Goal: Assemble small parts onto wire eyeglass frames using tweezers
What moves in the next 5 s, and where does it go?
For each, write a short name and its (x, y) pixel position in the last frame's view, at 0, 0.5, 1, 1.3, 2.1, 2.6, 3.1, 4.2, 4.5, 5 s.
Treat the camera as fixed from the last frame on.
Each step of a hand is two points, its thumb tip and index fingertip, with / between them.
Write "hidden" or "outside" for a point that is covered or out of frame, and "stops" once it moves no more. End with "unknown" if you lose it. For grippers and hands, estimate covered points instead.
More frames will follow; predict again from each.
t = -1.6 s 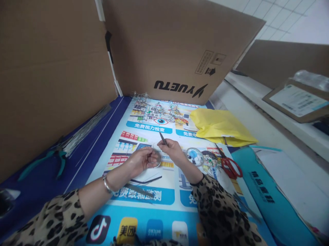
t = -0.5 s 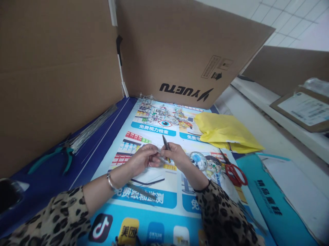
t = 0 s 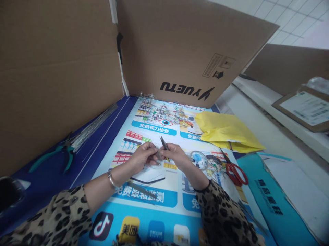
thin wire eyeglass frame: (158, 156) (156, 155) (158, 156) (158, 156) (159, 158) (158, 156) (157, 151) (152, 151) stops
left hand: (159, 149)/(155, 150) (158, 148)/(153, 150) (161, 151)/(155, 153) (159, 149)/(155, 151) (162, 153)/(160, 155) (162, 153)/(157, 152) (158, 148)/(153, 148) (155, 144)/(151, 143) stops

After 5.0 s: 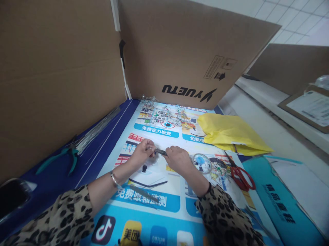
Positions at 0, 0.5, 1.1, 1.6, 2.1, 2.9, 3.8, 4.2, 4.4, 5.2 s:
small dark needle-nose pliers: (164, 153) (164, 154) (165, 154) (170, 148) (167, 150) (167, 154) (170, 149) stops
thin wire eyeglass frame: (154, 154) (154, 154) (155, 153) (155, 153) (156, 153) (155, 154) (155, 147) (154, 146) (154, 146) (155, 150)
left hand: (156, 149)/(153, 147) (156, 148)/(153, 147) (156, 146)/(153, 146) (157, 146)/(153, 145) (156, 147)/(155, 148) (158, 150)/(157, 149) (151, 140)/(155, 142) (151, 141)/(154, 141) (152, 142)/(152, 141) (155, 144)/(152, 147)
right hand: (164, 157)/(168, 154) (163, 157)/(168, 155) (161, 156)/(166, 158) (165, 149)/(164, 148) (165, 153)/(165, 153) (165, 158)/(169, 156) (167, 150)/(171, 152) (167, 151)/(171, 153) (167, 150)/(171, 153) (167, 151)/(172, 156)

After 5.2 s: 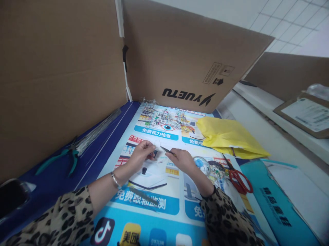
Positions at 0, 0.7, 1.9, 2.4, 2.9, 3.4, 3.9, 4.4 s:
thin wire eyeglass frame: (156, 152) (156, 154) (157, 158) (157, 157) (155, 157) (158, 157) (157, 156) (147, 144)
left hand: (155, 147)/(153, 149) (157, 148)/(157, 151) (158, 152)/(156, 156) (158, 150)/(157, 154) (157, 148)/(155, 153) (160, 151)/(157, 156) (159, 151)/(156, 156) (145, 136)/(146, 139)
right hand: (167, 153)/(172, 158) (166, 153)/(171, 159) (170, 159)/(174, 163) (168, 157)/(172, 162) (169, 153)/(174, 159) (162, 150)/(164, 151) (163, 149)/(165, 151) (165, 149)/(167, 148)

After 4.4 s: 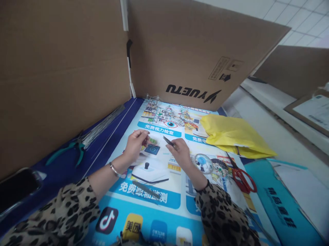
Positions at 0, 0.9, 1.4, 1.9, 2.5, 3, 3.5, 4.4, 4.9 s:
small dark needle-nose pliers: (171, 143) (164, 174) (162, 178) (170, 167) (172, 161) (173, 154) (176, 147) (166, 144) (165, 144)
thin wire eyeglass frame: (150, 139) (145, 139) (149, 141) (153, 145) (154, 152) (156, 158) (155, 154) stops
left hand: (148, 132)/(149, 135) (145, 132)/(146, 134) (149, 134)/(148, 137) (152, 139)/(152, 142) (154, 143)/(156, 141) (158, 155)/(158, 158) (152, 147)/(154, 148) stops
right hand: (168, 145)/(170, 144) (164, 178)/(167, 172) (167, 174)/(168, 179) (174, 165)/(176, 169) (174, 161)/(177, 163) (177, 155)/(179, 157) (172, 150)/(171, 145) (165, 147)/(164, 147) (164, 148)/(161, 145)

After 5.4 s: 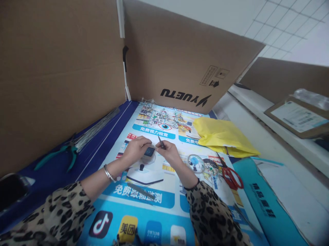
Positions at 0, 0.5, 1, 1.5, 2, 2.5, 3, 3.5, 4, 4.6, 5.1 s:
small dark needle-nose pliers: (162, 145) (164, 144) (163, 145) (163, 144) (163, 145) (163, 145) (163, 143) (161, 146) (158, 149) stops
left hand: (148, 144)/(152, 145) (153, 144)/(153, 144) (153, 144)/(152, 144) (153, 144)/(152, 144) (153, 144)/(152, 143) (153, 144)/(153, 144) (151, 142)/(150, 143) (145, 138)/(144, 140) stops

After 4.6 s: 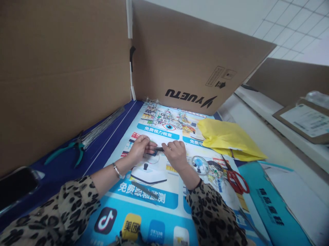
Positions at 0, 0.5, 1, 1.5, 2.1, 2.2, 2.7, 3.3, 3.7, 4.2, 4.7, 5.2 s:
small dark needle-nose pliers: (161, 149) (162, 150) (161, 151) (163, 154) (163, 147) (163, 148) (158, 149) (158, 150) (158, 151) (158, 151) (159, 153) (162, 156)
left hand: (151, 138)/(149, 141) (151, 139)/(149, 141) (152, 139)/(150, 141) (154, 140)/(153, 143) (151, 138)/(149, 140) (151, 138)/(149, 140) (153, 142)/(151, 144) (156, 144)/(153, 146) (156, 144)/(153, 146) (155, 145)/(152, 146) (157, 143)/(153, 145) (159, 155)/(163, 151)
right hand: (165, 148)/(163, 145) (165, 149)/(163, 146) (160, 154)/(163, 149) (160, 158)/(165, 158) (164, 149)/(165, 146) (164, 148)/(164, 145) (162, 150)/(160, 146) (161, 151)/(158, 146) (161, 151)/(160, 147) (162, 151)/(161, 149) (159, 155)/(162, 155) (159, 160)/(162, 160)

